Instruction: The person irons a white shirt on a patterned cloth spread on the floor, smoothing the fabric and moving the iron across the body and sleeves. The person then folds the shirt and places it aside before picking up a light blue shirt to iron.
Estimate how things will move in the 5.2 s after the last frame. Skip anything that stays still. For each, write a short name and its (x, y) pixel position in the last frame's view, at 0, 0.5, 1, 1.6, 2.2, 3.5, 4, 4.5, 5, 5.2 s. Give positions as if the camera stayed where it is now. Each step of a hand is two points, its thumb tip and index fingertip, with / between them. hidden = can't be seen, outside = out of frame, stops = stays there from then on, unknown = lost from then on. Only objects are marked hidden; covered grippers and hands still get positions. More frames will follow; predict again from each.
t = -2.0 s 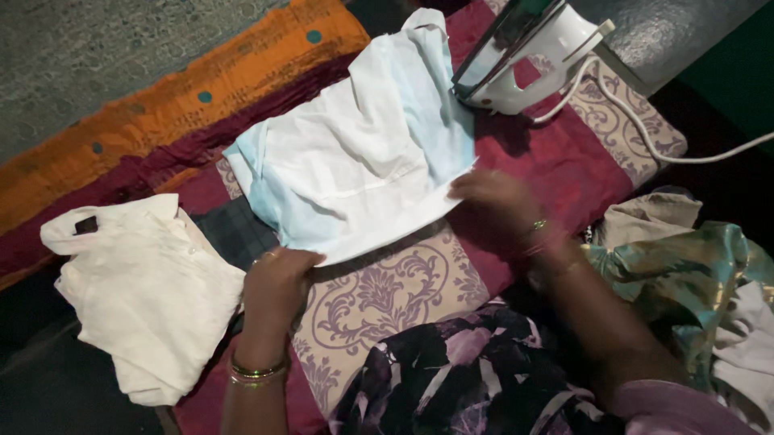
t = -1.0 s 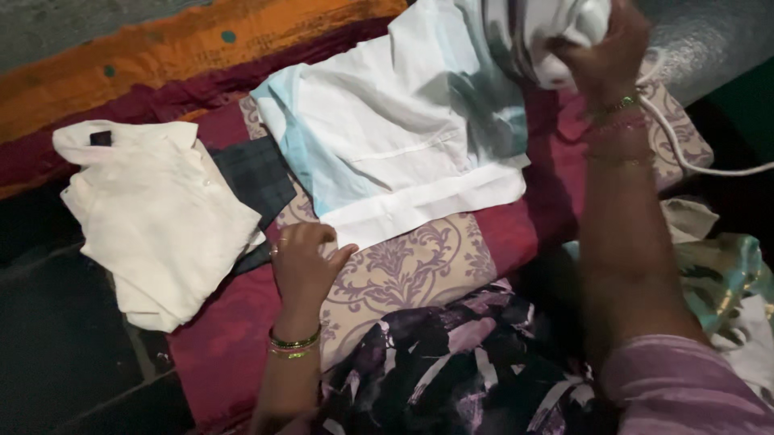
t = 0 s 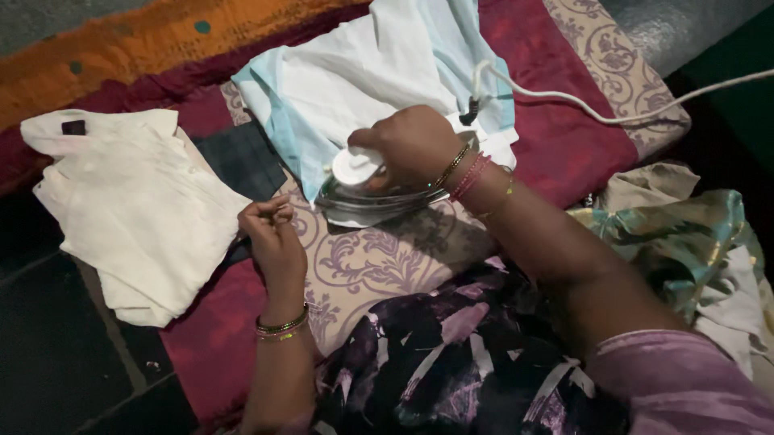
white corded clothes iron: (377, 184) (359, 202) (443, 182) (443, 182) (387, 197) (353, 195) (390, 205) (459, 175) (488, 155) (500, 168)
left hand: (281, 213)/(274, 207) (249, 222)/(234, 217) (340, 230)/(322, 201) (350, 245)/(313, 190) (347, 251)/(290, 179) (266, 238)/(244, 189) (318, 222)/(290, 185) (323, 223)/(288, 184) (326, 226)/(296, 187) (336, 232)/(298, 187)
right hand: (370, 196)/(357, 153) (350, 219)/(332, 180) (435, 196)/(430, 152) (435, 203)/(427, 152) (374, 217)/(367, 171) (335, 218)/(337, 178) (372, 223)/(385, 186) (432, 186)/(455, 145) (471, 171)/(482, 123) (485, 184)/(490, 137)

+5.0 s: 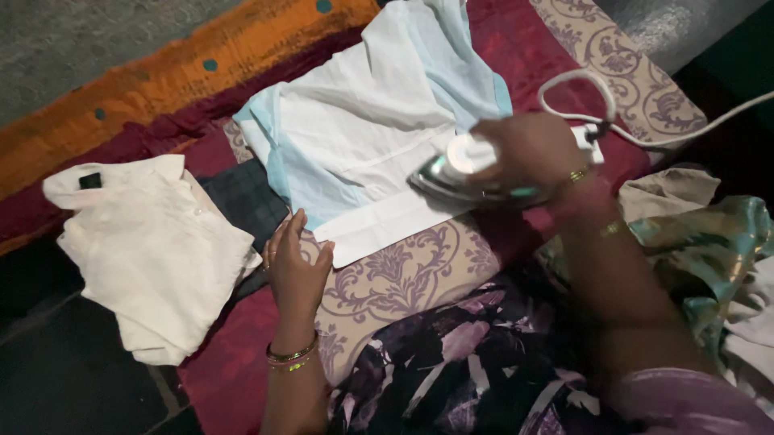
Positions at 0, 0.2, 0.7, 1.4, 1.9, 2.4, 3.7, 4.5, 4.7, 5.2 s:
white corded clothes iron: (484, 167) (497, 180) (468, 186) (522, 178) (600, 50) (580, 39) (597, 21) stops
white and light blue shirt: (375, 130) (375, 130) (375, 130) (375, 130) (375, 130) (375, 130) (341, 222) (324, 141) (220, 93) (353, 188)
left hand: (332, 245)/(301, 210) (343, 250)/(303, 210) (343, 252)/(304, 210) (329, 241)/(307, 216) (359, 253)/(336, 223) (377, 241)/(365, 216) (275, 294)/(250, 273) (331, 166)/(327, 151) (330, 128)/(327, 103) (319, 130)/(310, 116)
right hand: (471, 182)/(478, 134) (486, 194)/(488, 147) (458, 205)/(454, 159) (499, 187)/(525, 142) (634, 41)/(683, 20) (607, 62)/(643, 37) (420, 102)/(424, 77) (477, 112)/(464, 95) (576, 90)/(579, 70) (472, 227)/(478, 179)

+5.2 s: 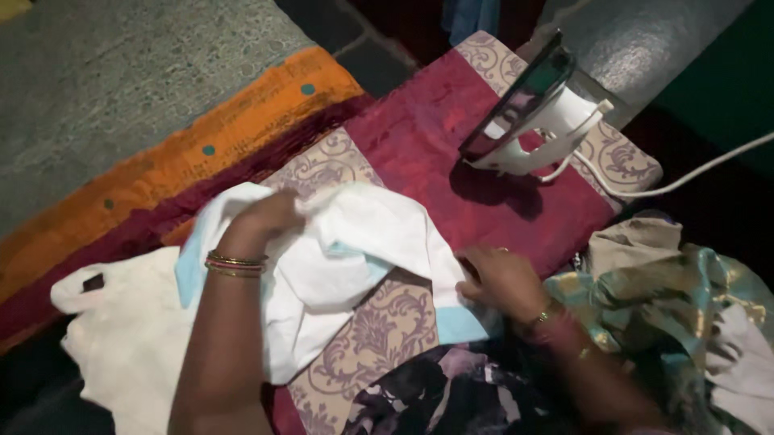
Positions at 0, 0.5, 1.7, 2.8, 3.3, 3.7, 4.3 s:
white corded clothes iron: (535, 115) (535, 115) (535, 115) (524, 136) (395, 236) (347, 277) (346, 276)
white and light blue shirt: (339, 260) (307, 93) (328, 187) (313, 206) stops
left hand: (304, 207)/(296, 194) (214, 21)/outside (366, 198)/(368, 180) (307, 269)/(299, 255) (293, 268)/(276, 242) (295, 268)/(280, 242) (313, 265)/(261, 237)
right hand: (454, 294)/(456, 247) (459, 212)/(459, 204) (484, 260)/(472, 232) (558, 135)/(582, 110) (422, 217)/(419, 169) (364, 263)/(345, 223) (364, 256)/(356, 210)

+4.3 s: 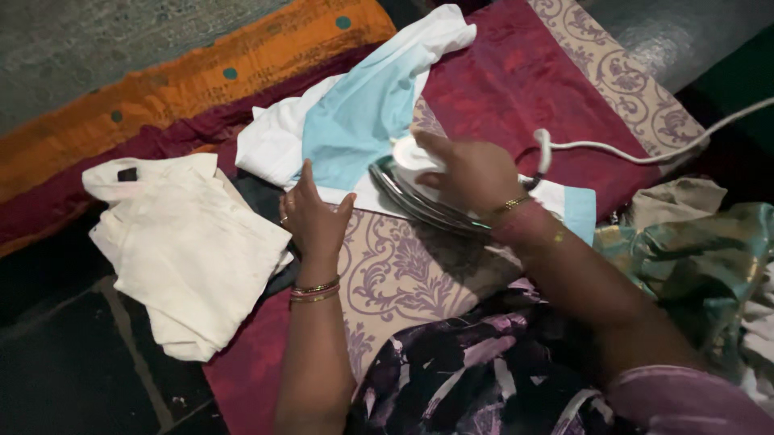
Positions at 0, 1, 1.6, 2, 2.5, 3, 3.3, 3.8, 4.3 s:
white corded clothes iron: (433, 181) (479, 169) (556, 196) (478, 160) (431, 184) (445, 206) (543, 218) (497, 191) (486, 187)
left hand: (353, 199)/(306, 161) (372, 214)/(336, 169) (404, 230)/(367, 178) (394, 222)/(341, 169) (315, 202)/(287, 163) (339, 190)/(306, 160) (374, 209)/(344, 164) stops
right hand: (421, 184)/(419, 136) (456, 173)/(455, 128) (520, 217)/(529, 171) (442, 165)/(466, 133) (406, 198)/(411, 154) (419, 217)/(427, 174) (518, 225)/(537, 183) (468, 188)/(500, 156) (454, 178)/(486, 149)

